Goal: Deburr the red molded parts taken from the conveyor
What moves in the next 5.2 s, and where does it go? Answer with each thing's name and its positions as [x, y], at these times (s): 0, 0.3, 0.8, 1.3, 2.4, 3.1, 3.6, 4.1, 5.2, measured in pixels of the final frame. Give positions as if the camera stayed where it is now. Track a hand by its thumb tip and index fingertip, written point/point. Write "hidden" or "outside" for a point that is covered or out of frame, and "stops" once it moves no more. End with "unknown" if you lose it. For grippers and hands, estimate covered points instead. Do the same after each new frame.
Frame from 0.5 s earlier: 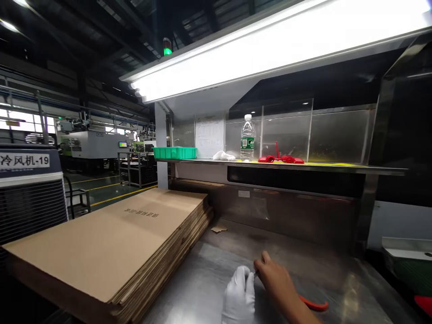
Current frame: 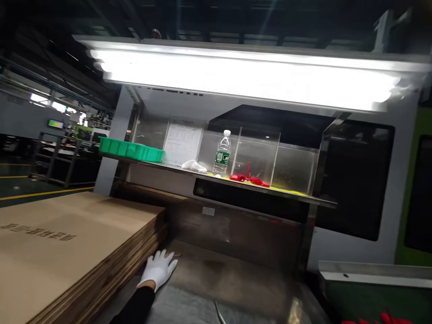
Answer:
black pen: [197, 283] [193, 267] [187, 249] [186, 249] [186, 251] [178, 279] [168, 258] [168, 251] [168, 251]
small cardboard scrap: [175, 255] [178, 264] [167, 268] [167, 268] [168, 272] [167, 268] [175, 243] hidden hidden
left hand: [178, 259]/[174, 251] [178, 277]/[178, 265] [177, 290]/[177, 271] [177, 291]/[177, 272] [176, 293]/[177, 272] [165, 270]/[167, 263] [157, 268]/[160, 260] [167, 273]/[166, 263] [162, 272]/[163, 262]

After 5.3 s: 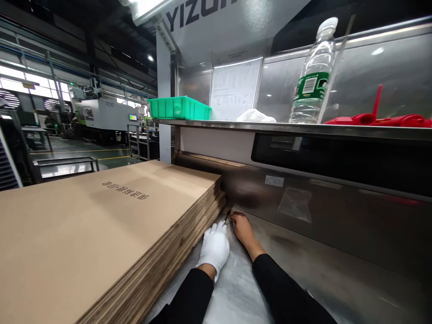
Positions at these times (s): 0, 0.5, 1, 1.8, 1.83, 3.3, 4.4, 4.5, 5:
left hand: [227, 236]/[227, 226] [234, 231]/[234, 221] unknown

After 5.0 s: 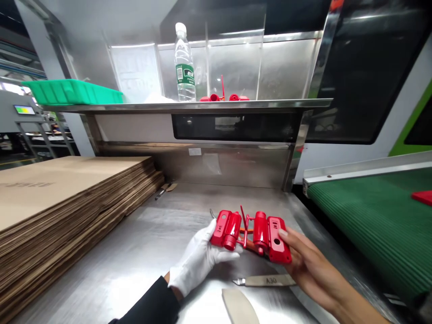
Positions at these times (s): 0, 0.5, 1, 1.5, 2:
red molded two-shell part: [248, 234] [247, 233] [244, 235] [238, 240] [237, 248]
left hand: [218, 222]/[233, 226] [205, 214]/[231, 218] [209, 217]/[220, 216] [216, 224]/[218, 214] [218, 228]/[223, 221]
right hand: [280, 230]/[270, 220] [278, 233]/[267, 222] [272, 248]/[263, 232] [272, 252]/[265, 232] [270, 251]/[254, 236]

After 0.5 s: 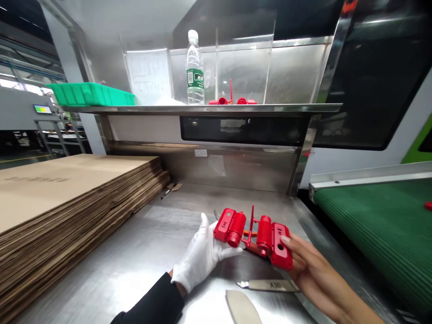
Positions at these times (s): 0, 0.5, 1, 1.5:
red molded two-shell part: [252, 235] [249, 236] [243, 241] [242, 248]
left hand: [211, 214]/[236, 219] [215, 217]/[225, 216] [222, 224]/[223, 215] [223, 228]/[229, 221]
right hand: [284, 236]/[272, 225] [277, 250]/[268, 234] [278, 255]/[270, 234] [276, 253]/[259, 238]

